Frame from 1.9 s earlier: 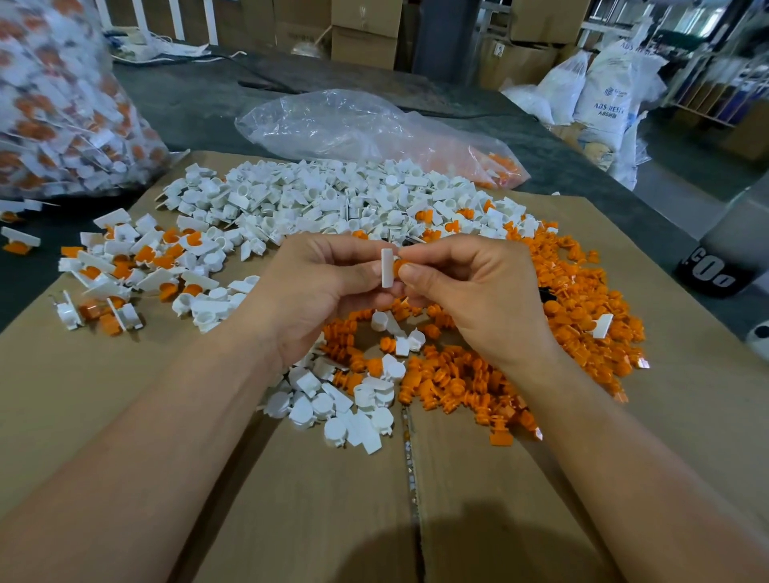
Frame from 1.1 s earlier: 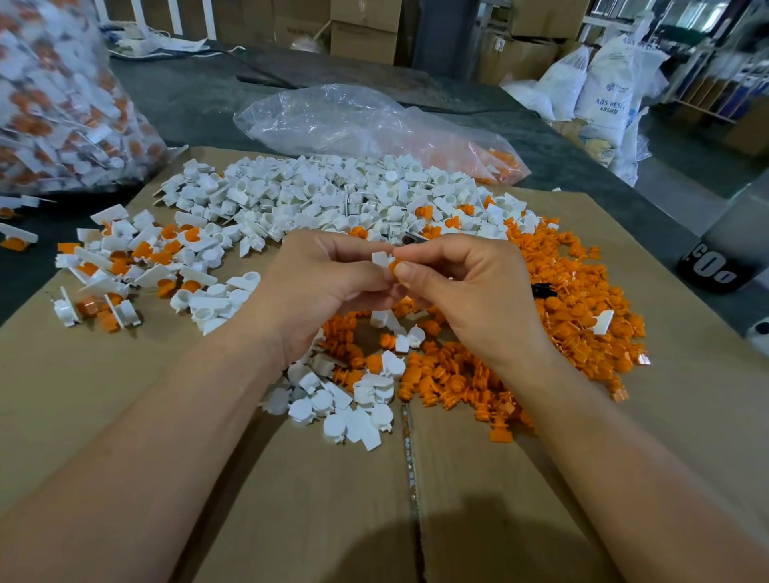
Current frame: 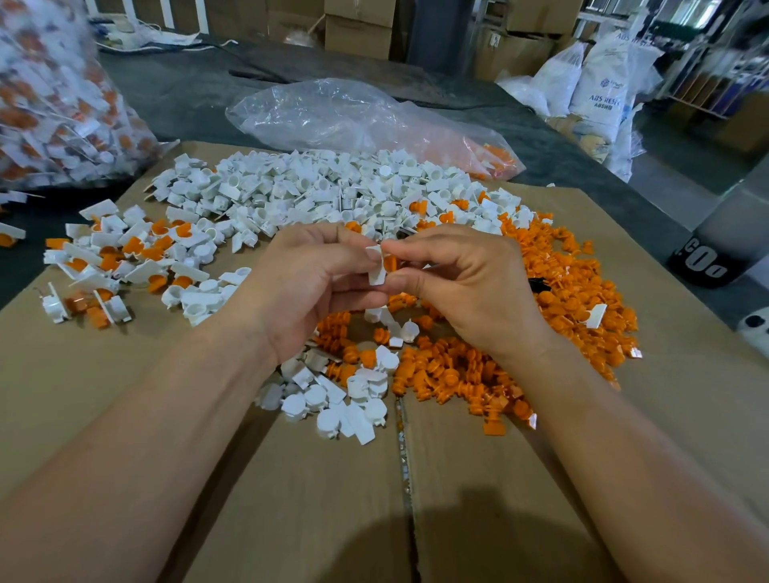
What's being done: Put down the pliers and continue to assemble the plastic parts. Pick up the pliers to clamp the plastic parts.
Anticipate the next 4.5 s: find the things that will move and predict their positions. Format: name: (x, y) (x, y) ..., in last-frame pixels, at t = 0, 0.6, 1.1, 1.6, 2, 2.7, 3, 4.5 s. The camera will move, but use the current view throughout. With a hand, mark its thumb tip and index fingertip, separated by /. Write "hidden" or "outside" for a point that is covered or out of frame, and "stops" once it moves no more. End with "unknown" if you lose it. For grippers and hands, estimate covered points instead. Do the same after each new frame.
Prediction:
pliers with taped red handles: (537, 285) (537, 285) (537, 285) (537, 285) (537, 285) (537, 285) (537, 285) (438, 261)
white plastic part: (376, 266) (371, 259) (369, 258) (374, 261) (374, 263) (377, 252) (377, 263) (369, 252)
left hand: (383, 259)/(378, 260) (385, 267)/(372, 257) (384, 263)/(371, 253) (389, 268)/(375, 258) (389, 272)/(376, 264) (391, 272)/(381, 256) (392, 272)/(378, 259) (382, 264)/(369, 245)
right hand: (386, 271)/(384, 229) (374, 286)/(382, 222) (379, 280)/(382, 232) (380, 269)/(375, 236) (382, 274)/(377, 246) (383, 274)/(387, 224) (386, 280)/(377, 234) (446, 298)/(461, 239)

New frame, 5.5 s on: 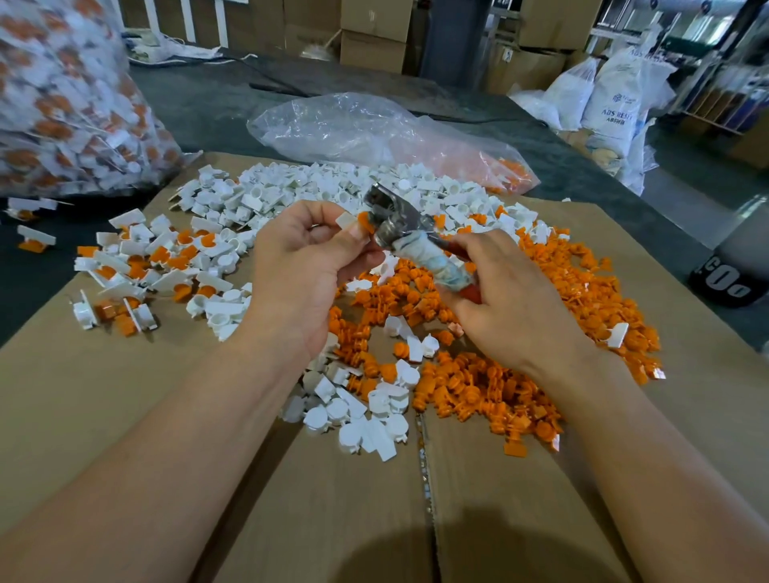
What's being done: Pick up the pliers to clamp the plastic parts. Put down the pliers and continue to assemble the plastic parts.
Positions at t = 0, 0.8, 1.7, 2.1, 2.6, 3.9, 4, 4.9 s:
pliers with taped red handles: (423, 246) (415, 256) (406, 261) (404, 262) (408, 259) (439, 243) (454, 241) (458, 266)
white plastic part: (346, 221) (346, 226) (339, 232) (338, 234) (337, 227) (346, 233) (344, 230) (376, 253)
orange plastic cap: (365, 222) (361, 229) (355, 234) (353, 236) (354, 225) (356, 225) (353, 221) (388, 253)
left hand: (367, 225)/(358, 223) (365, 234)/(359, 231) (358, 244)/(353, 237) (355, 244)/(353, 237) (357, 235)/(353, 231) (361, 245)/(353, 233) (358, 242)/(347, 229) (374, 255)/(381, 235)
right hand: (428, 281)/(437, 225) (417, 288)/(441, 275) (413, 298)/(430, 288) (411, 299)/(426, 286) (409, 296)/(424, 287) (429, 272)/(460, 242) (442, 270)/(475, 233) (439, 297)/(478, 253)

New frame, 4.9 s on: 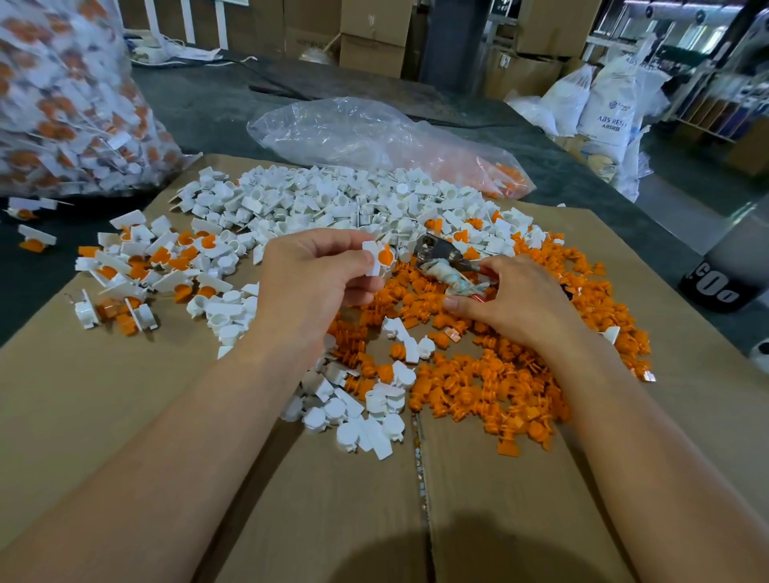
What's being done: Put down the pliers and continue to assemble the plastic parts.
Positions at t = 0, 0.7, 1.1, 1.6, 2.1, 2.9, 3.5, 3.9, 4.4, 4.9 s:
pliers with taped red handles: (454, 269) (454, 266) (455, 268) (456, 268) (555, 298) stops
white plastic part: (374, 256) (335, 230) hidden hidden hidden hidden hidden hidden hidden hidden
orange plastic cap: (386, 256) (336, 219) hidden hidden hidden hidden hidden hidden hidden hidden
white plastic part: hidden hidden hidden (351, 260) (374, 279) (380, 275) (400, 291) (405, 264) (416, 273) (413, 282)
orange plastic cap: hidden hidden hidden hidden hidden (433, 270) (411, 282) (417, 273) (426, 276) (421, 285)
left hand: (372, 258)/(379, 239) (330, 235)/(331, 231) (170, 216)/(187, 207) (355, 260)/(368, 241) (364, 274)/(379, 260) (386, 288)/(390, 257) (408, 308)/(418, 259) (419, 281)/(415, 251) (427, 298)/(427, 258) (428, 304)/(425, 264)
right hand: (436, 300)/(474, 257) (441, 290)/(474, 255) (438, 288)/(472, 260) (435, 281)/(469, 248) (424, 282)/(421, 273) (426, 269)/(411, 246) (415, 274)/(407, 264) (420, 269)/(423, 278) (419, 272)/(426, 286) (415, 283)/(422, 296)

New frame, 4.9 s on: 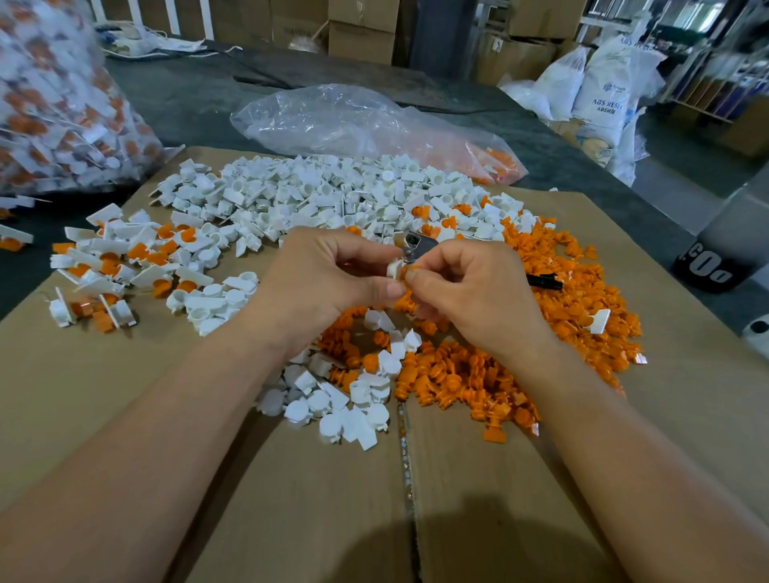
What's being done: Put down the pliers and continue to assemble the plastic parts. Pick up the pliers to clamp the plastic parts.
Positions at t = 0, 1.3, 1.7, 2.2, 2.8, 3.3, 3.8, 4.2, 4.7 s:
pliers with taped red handles: (542, 281) (542, 281) (542, 281) (542, 281) (542, 281) (456, 277) (453, 254) (477, 207) (411, 237)
white plastic part: (395, 269) (377, 262) (375, 262) (380, 262) (376, 258) (371, 252) (369, 260) (350, 234) (331, 214)
orange plastic cap: (405, 272) (393, 271) (390, 263) (394, 266) (394, 266) (386, 251) (381, 251) (367, 237) (349, 214)
left hand: (411, 291)/(408, 250) (389, 278)/(388, 267) (384, 270)/(382, 256) (390, 275)/(387, 249) (389, 272)/(383, 242) (381, 260)/(373, 228) (377, 254)/(363, 221) (367, 242)/(349, 206) (346, 216)/(320, 188)
right hand: (398, 271)/(406, 283) (383, 282)/(385, 244) (379, 281)/(377, 232) (386, 274)/(383, 243) (381, 277)/(386, 240) (443, 317)/(471, 248) (469, 283)/(477, 220) (478, 233)/(482, 207) (415, 270)/(427, 229)

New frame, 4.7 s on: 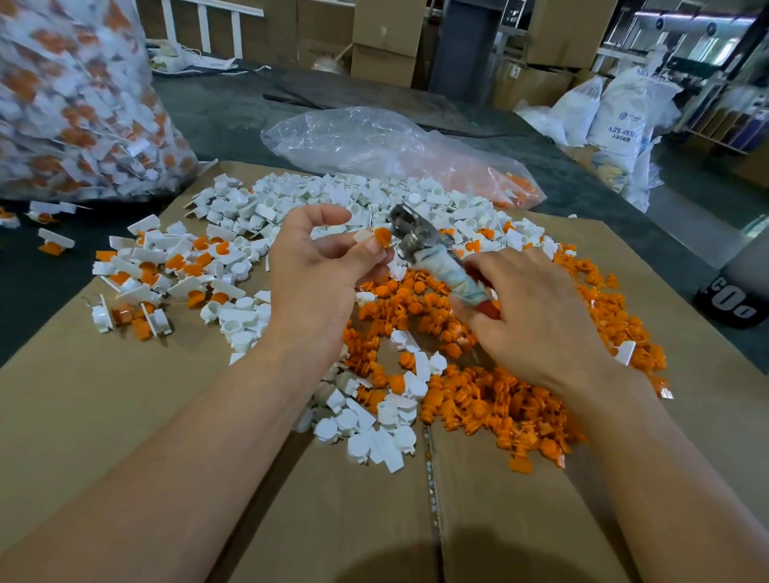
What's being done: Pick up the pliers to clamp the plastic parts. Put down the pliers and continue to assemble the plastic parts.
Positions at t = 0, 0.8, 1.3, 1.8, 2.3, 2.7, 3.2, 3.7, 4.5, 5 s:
pliers with taped red handles: (442, 262) (433, 268) (424, 276) (419, 276) (489, 262) (490, 274) (480, 283) (482, 284) (585, 322) (585, 322)
white plastic part: (365, 237) (364, 237) (358, 245) (357, 244) (243, 191) hidden hidden hidden hidden hidden
orange plastic cap: (383, 237) (379, 235) (372, 244) (370, 244) (230, 187) hidden hidden hidden hidden hidden
white plastic part: hidden hidden hidden hidden (365, 296) (365, 296) (365, 297) (377, 290) (401, 277) (401, 284)
left hand: (380, 239)/(357, 211) (377, 240)/(357, 214) (371, 248)/(355, 222) (371, 250)/(357, 220) (244, 190)/(262, 199) (151, 216)/(186, 209) (345, 279)/(376, 262) (355, 281)/(370, 278) (386, 264)/(416, 261) (396, 266)/(417, 267)
right hand: (443, 293)/(455, 253) (430, 302)/(445, 285) (424, 310)/(439, 300) (420, 312)/(432, 292) (473, 288)/(504, 254) (474, 302)/(513, 260) (459, 305)/(499, 270) (457, 304)/(497, 272) (411, 322)/(406, 309) (423, 317)/(416, 310)

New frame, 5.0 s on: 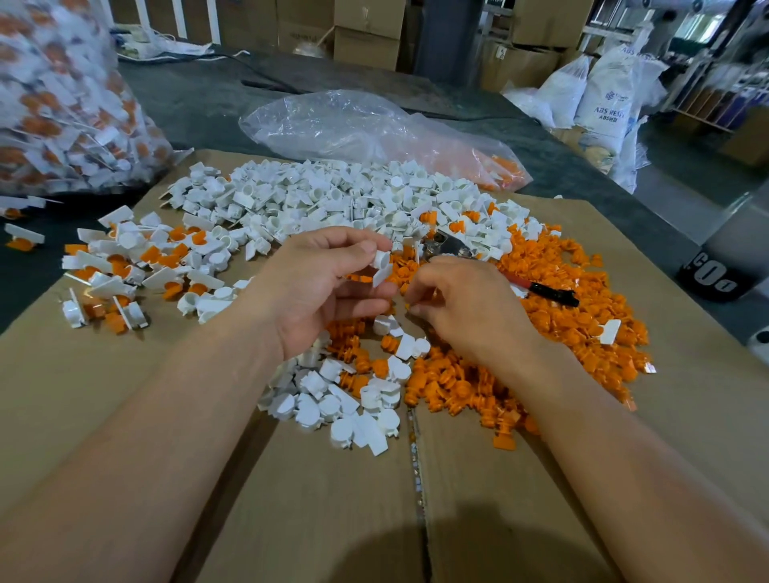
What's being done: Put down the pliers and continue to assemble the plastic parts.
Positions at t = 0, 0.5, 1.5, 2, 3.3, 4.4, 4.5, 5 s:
white plastic part: (382, 268) (395, 259) (404, 257) (406, 257) (385, 268) (393, 268) stops
orange plastic cap: hidden (421, 259) (420, 258) (419, 259) (402, 271) (409, 274) stops
left hand: (377, 249)/(397, 250) (399, 282)/(408, 251) (422, 275)/(425, 258) (417, 264)/(432, 265) (395, 278)/(401, 281) (403, 282)/(402, 277) stops
right hand: (407, 301)/(400, 294) (424, 248)/(419, 231) (411, 262)/(419, 250) (408, 264)/(415, 250) (396, 289)/(393, 238) (396, 286)/(397, 248) stops

